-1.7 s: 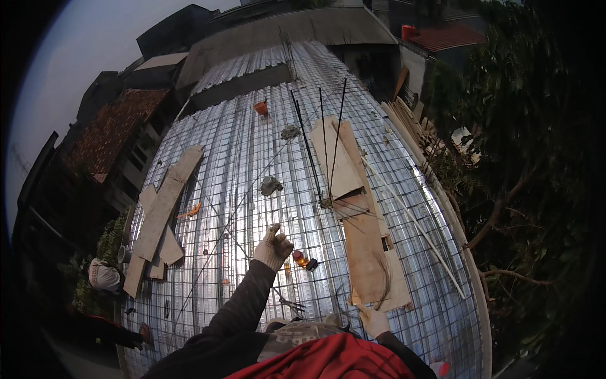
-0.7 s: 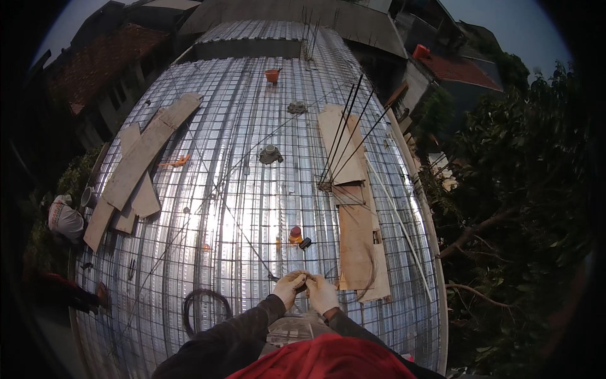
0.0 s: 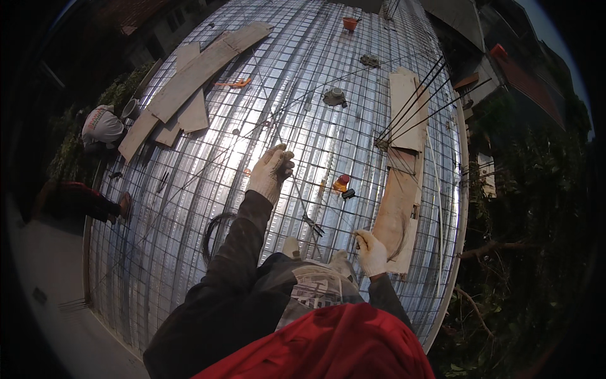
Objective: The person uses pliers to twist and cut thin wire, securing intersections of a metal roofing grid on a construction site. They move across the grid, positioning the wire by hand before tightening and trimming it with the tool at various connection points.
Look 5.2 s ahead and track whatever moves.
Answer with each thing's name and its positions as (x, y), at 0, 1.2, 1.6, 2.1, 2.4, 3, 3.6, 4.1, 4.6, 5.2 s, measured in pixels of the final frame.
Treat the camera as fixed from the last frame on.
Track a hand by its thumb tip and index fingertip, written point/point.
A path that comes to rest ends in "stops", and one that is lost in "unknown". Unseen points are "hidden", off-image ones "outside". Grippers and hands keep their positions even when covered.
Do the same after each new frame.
thin tie wire strand: (322, 196) (328, 187) (326, 165) (337, 207) (369, 203) (436, 194) (376, 195) (402, 210) (412, 235) (332, 235)
left hand: (280, 150)/(285, 145) (324, 196)/(325, 196) (277, 147)/(287, 146) (178, 99)/(183, 95) (140, 110)/(136, 109) (383, 101)/(401, 100) (305, 46)/(316, 45) (321, 108)/(328, 106) (298, 132)/(303, 132) (285, 208)/(284, 207)
right hand: (361, 237)/(359, 232) (336, 183)/(330, 181) (363, 184)/(359, 183) (429, 263)/(427, 263) (467, 296)/(465, 296) (453, 245)/(448, 239) (387, 268)/(385, 266) (440, 256)/(435, 254) (458, 278)/(458, 277) (370, 262)/(369, 263)

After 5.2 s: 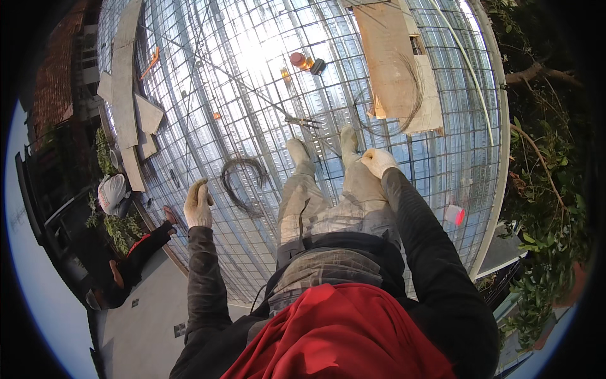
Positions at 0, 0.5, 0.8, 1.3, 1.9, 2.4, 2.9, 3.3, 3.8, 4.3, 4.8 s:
thin tie wire strand: (284, 163) hidden hidden hidden (323, 167) (276, 80) (293, 96) (298, 136) (274, 111) (264, 119) (252, 129)
left hand: (204, 185)/(208, 180) (298, 181)/(296, 182) (301, 157)/(301, 158) (297, 177)/(297, 177) (283, 187)/(284, 185) (271, 102)/(281, 89) (273, 127)/(284, 111) (267, 141)/(291, 144) (242, 130)/(274, 131) (257, 132)/(283, 136) (240, 140)/(255, 131)
right hand: (366, 158)/(369, 156) (328, 105)/(333, 100) (322, 101)/(324, 100) (398, 127)/(397, 128) (362, 161)/(367, 157) (277, 81)/(287, 58) (319, 35)/(331, 14) (311, 94)/(329, 62) (293, 92)/(297, 67) (261, 125)/(265, 98) (257, 124)/(265, 117)

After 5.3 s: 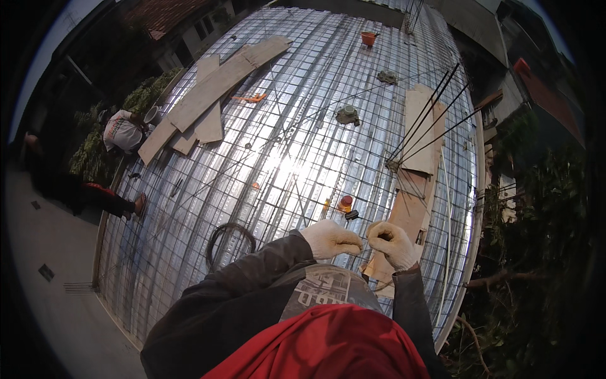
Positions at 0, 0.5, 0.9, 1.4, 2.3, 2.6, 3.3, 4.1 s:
thin tie wire strand: (366, 246) (347, 237) (343, 237) (365, 243) (382, 251) (383, 252) (359, 247) (380, 230)
left hand: (355, 249)/(357, 245) (339, 233)/(337, 231) (341, 229)/(337, 228) (352, 241)/(348, 236) (381, 251)/(377, 246) (377, 258)/(374, 250) (357, 248)/(353, 241) (374, 242)/(372, 221)
right hand: (368, 243)/(371, 240) (351, 244)/(354, 242) (347, 245)/(351, 238) (372, 244)/(372, 242) (384, 255)/(385, 254) (385, 254)/(382, 252) (366, 247)/(365, 250) (394, 226)/(378, 219)

